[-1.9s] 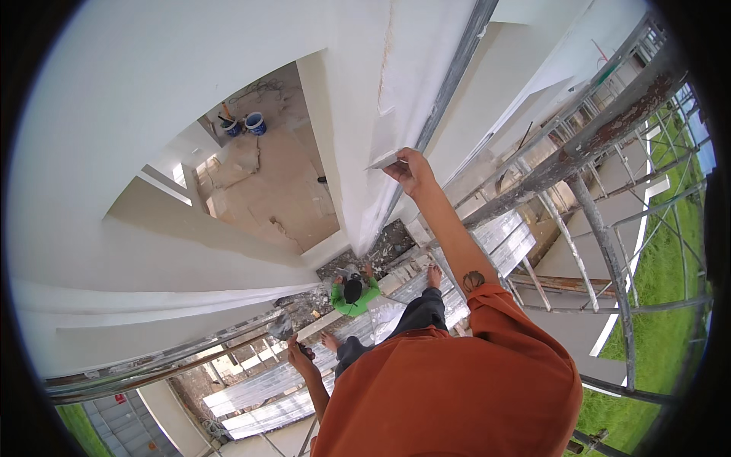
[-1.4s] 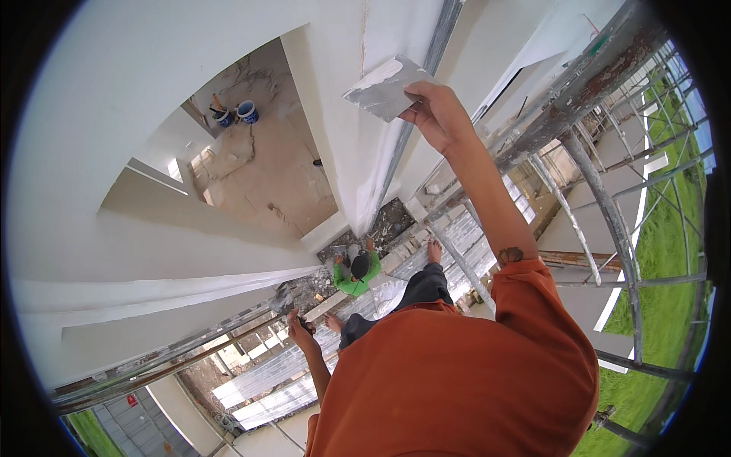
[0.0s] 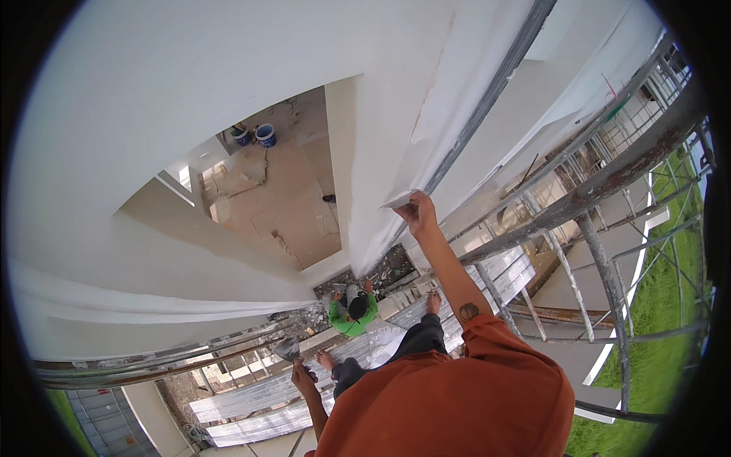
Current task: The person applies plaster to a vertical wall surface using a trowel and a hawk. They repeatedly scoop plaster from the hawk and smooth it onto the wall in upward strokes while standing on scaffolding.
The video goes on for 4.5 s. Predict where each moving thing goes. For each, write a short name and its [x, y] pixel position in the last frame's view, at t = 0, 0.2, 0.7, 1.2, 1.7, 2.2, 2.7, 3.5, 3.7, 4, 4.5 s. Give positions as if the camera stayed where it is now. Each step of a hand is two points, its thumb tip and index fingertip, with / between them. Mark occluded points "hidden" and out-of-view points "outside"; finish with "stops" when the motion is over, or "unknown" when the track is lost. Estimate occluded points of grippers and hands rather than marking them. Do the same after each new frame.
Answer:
flat rectangular metal scraper: [400, 200] [415, 176] [458, 139] [414, 291] [400, 282] [388, 255] [387, 228] [425, 150] [451, 160] [384, 290] [424, 205]
putty knife with black and yellow handle: [292, 355] [290, 352] [308, 318] [374, 299] [347, 324] [309, 352] [301, 365] [313, 325] [325, 316] [346, 307] [303, 318]
left hand: [295, 363]/[305, 360] [293, 358]/[303, 355] [308, 340]/[301, 328] [359, 317]/[371, 323] [338, 339]/[341, 346] [305, 365]/[317, 373] [302, 377]/[315, 377] [309, 338]/[318, 348] [320, 331]/[328, 342] [339, 322]/[358, 323] [301, 337]/[320, 333]
right hand: [413, 194]/[407, 192] [428, 169]/[424, 169] [481, 139]/[467, 133] [418, 310]/[423, 291] [415, 299]/[391, 291] [388, 254]/[389, 252] [391, 227]/[389, 224] [433, 144]/[425, 144] [465, 177]/[455, 172] [390, 297]/[384, 273] [437, 209]/[442, 208]

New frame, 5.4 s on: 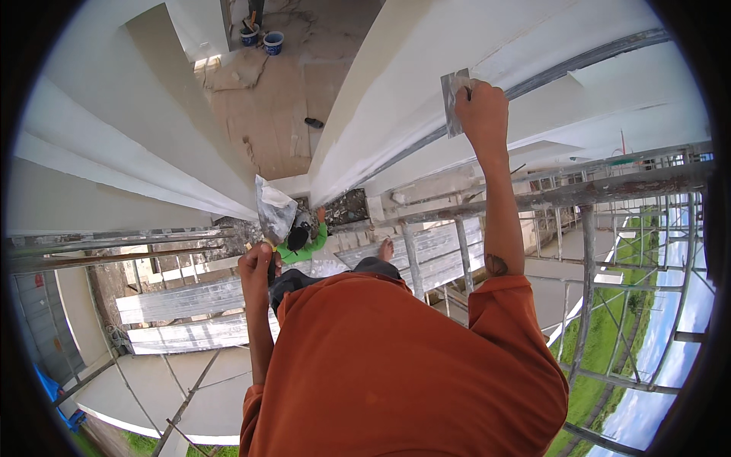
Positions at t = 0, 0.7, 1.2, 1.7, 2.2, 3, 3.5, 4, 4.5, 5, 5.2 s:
flat rectangular metal scraper: [457, 102] [406, 133] [384, 144] [356, 169] [362, 194] [367, 187] [400, 216] [391, 208] [413, 220] [463, 161] [529, 112]
putty knife with black and yellow handle: [274, 222] [273, 235] [266, 258] [269, 262] [328, 219] [345, 187] [336, 219] [344, 225] [354, 180] [282, 216] [273, 225]
left hand: [265, 244]/[276, 258] [267, 257]/[278, 270] [263, 274]/[274, 286] [265, 277]/[276, 291] [317, 235]/[330, 248] [335, 222]/[331, 203] [317, 230]/[318, 252] [326, 238]/[321, 258] [353, 223]/[349, 220] [274, 244]/[265, 228] [266, 253]/[256, 239]
right hand: [463, 86]/[470, 99] [410, 125]/[415, 135] [385, 147]/[388, 155] [356, 170]/[360, 176] [371, 208]/[370, 198] [385, 189]/[380, 181] [410, 236]/[421, 220] [400, 228]/[405, 205] [428, 228]/[420, 221] [474, 179]/[472, 165] [520, 130]/[533, 117]

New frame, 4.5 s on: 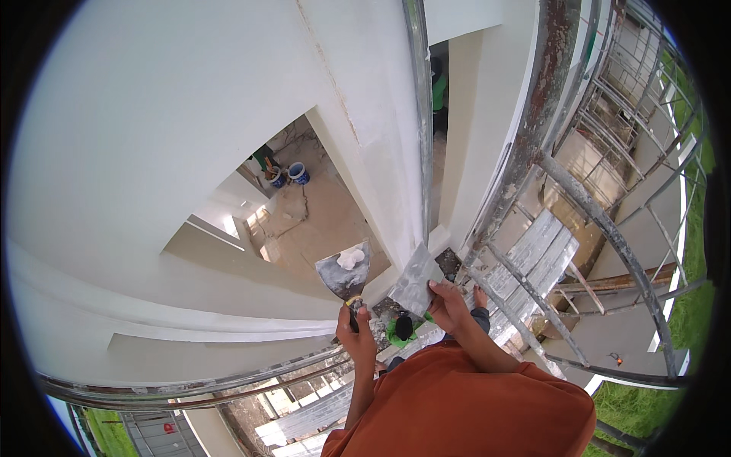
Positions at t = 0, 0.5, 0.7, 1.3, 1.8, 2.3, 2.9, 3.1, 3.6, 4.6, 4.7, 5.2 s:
flat rectangular metal scraper: [417, 281] [405, 219] [406, 144] [368, 120] [387, 119] [384, 168] [408, 247] [416, 238] [390, 155] [383, 162] [391, 192] [379, 263]
putty knife with black and yellow handle: [348, 281] [336, 323] [335, 332] [335, 335] [337, 327] [355, 317] [366, 277] [350, 261] [348, 309] [350, 319] [358, 319] [367, 290]
left hand: [362, 311]/[362, 309] [339, 345]/[327, 336] [338, 353]/[328, 346] [339, 356]/[330, 348] [340, 348]/[332, 341] [356, 336]/[355, 335] [358, 298]/[370, 302] [355, 291]/[357, 284] [345, 329]/[340, 323] [350, 337]/[346, 333] [357, 337]/[357, 337] [357, 308]/[371, 308]
right hand: [434, 280]/[424, 279] [423, 226]/[418, 215] [412, 164]/[411, 145] [383, 133]/[366, 118] [405, 135]/[388, 117] [399, 183]/[384, 169] [428, 244]/[411, 241] [426, 244]/[419, 235] [403, 169]/[397, 154] [395, 178]/[384, 163] [402, 206]/[392, 192] [394, 269]/[387, 257]

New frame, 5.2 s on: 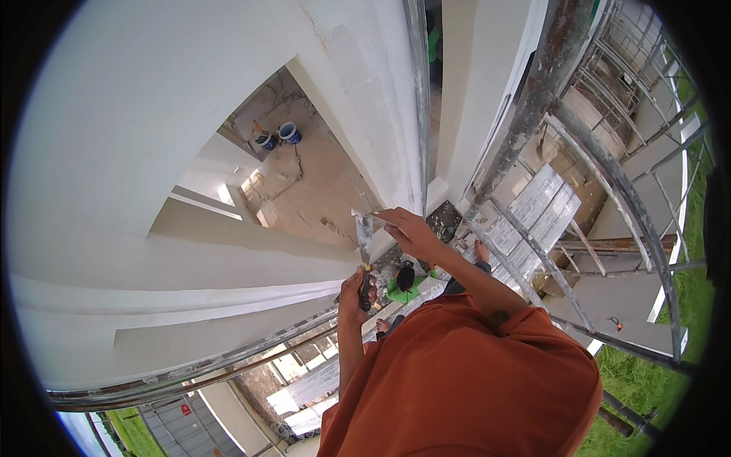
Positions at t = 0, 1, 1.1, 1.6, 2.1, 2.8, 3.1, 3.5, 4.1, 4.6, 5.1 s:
flat rectangular metal scraper: [377, 219] [386, 100] [389, 92] [358, 96] [375, 125] [401, 237] [373, 235] [407, 155] [367, 167] [328, 60] [385, 166]
putty knife with black and yellow handle: [365, 249] [342, 288] [348, 290] [344, 297] [347, 300] [349, 258] [350, 253] [331, 305] [344, 312] [341, 316] [345, 320]
left hand: [356, 269]/[371, 269] [345, 309]/[337, 303] [350, 311]/[343, 305] [348, 314]/[342, 311] [349, 318]/[345, 315] [341, 278]/[353, 274] [349, 278]/[342, 266] [332, 322]/[327, 318] [344, 330]/[344, 328] [342, 335]/[345, 335] [346, 336]/[348, 336]
right hand: [394, 226]/[385, 213] [401, 122]/[395, 99] [394, 116]/[391, 91] [384, 118]/[372, 91] [386, 137]/[371, 123] [405, 238]/[396, 229] [386, 238]/[377, 232] [407, 167]/[406, 167] [374, 181]/[369, 157] [347, 64]/[339, 43] [395, 175]/[384, 162]

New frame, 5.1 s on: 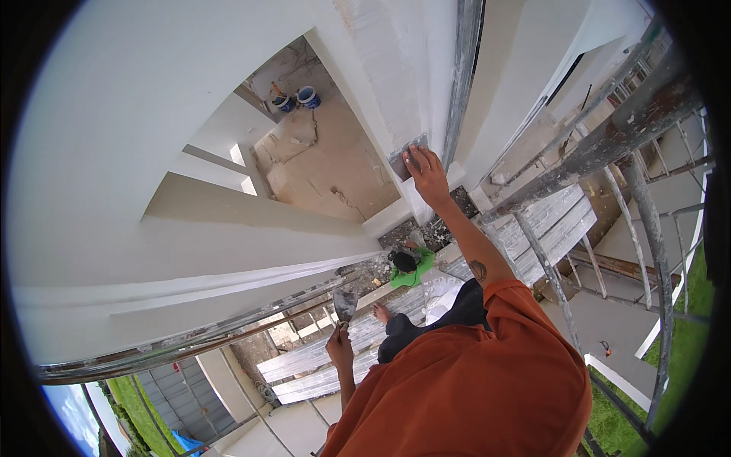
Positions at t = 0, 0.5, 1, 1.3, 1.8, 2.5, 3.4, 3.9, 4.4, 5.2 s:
flat rectangular metal scraper: [408, 158] [405, 213] [429, 216] [418, 197] [422, 166] [410, 74] [390, 225] [392, 275] [358, 237] [434, 226]
putty knife with black and yellow handle: [344, 311] [380, 264] [344, 280] [346, 330] [340, 338] [345, 297] [385, 258] [378, 282] [317, 280] [337, 273]
left hand: [343, 328]/[344, 327] [372, 287]/[385, 286] [338, 304]/[351, 301] [345, 347]/[355, 342] [342, 354]/[352, 349] [342, 314]/[351, 313] [368, 282]/[387, 287] [363, 302]/[376, 311] [315, 304]/[332, 300] [335, 297]/[347, 299]
right hand: [417, 169]/[407, 154] [411, 237]/[405, 219] [426, 223]/[425, 220] [418, 197]/[419, 197] [427, 167]/[425, 165] [425, 57]/[426, 59] [403, 240]/[395, 220] [422, 278]/[382, 280] [382, 268]/[370, 248] [440, 232]/[436, 227]

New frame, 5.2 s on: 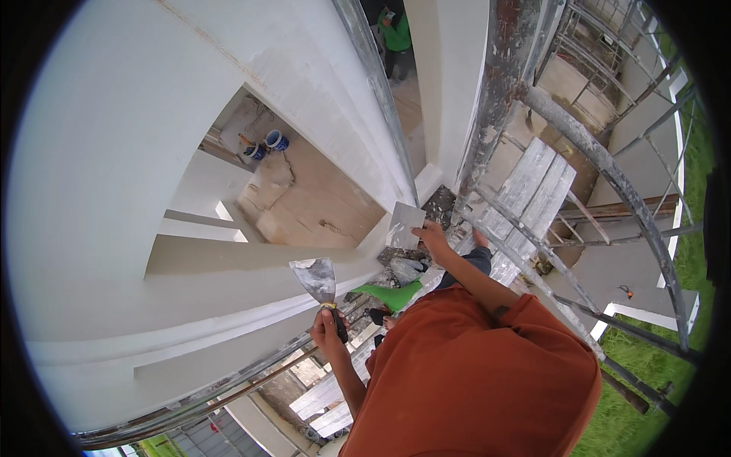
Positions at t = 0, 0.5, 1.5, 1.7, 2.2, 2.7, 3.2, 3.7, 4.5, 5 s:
flat rectangular metal scraper: [405, 226] [398, 247] [245, 54] [264, 71] [308, 115] [353, 161] [348, 255] [371, 258] [350, 244] [347, 241]
putty knife with black and yellow handle: [321, 289] [324, 287] [327, 312] [315, 329] [304, 340] [310, 345] [341, 318] [333, 307] [340, 274] [340, 271]
left hand: [324, 311]/[336, 311] [329, 308]/[339, 306] [335, 334]/[345, 330] [326, 347]/[337, 344] [317, 356]/[329, 354] [323, 360]/[332, 355] [343, 337]/[357, 338] [335, 328]/[351, 333] [332, 294]/[346, 295] [335, 292]/[349, 293]
right hand: [413, 230]/[409, 228] [405, 249]/[403, 248] [237, 43]/[230, 17] [251, 59]/[259, 45] [303, 109]/[311, 102] [361, 164]/[362, 161] [360, 254]/[358, 247] [386, 265]/[381, 259] [368, 267]/[372, 259] [369, 257]/[369, 249]

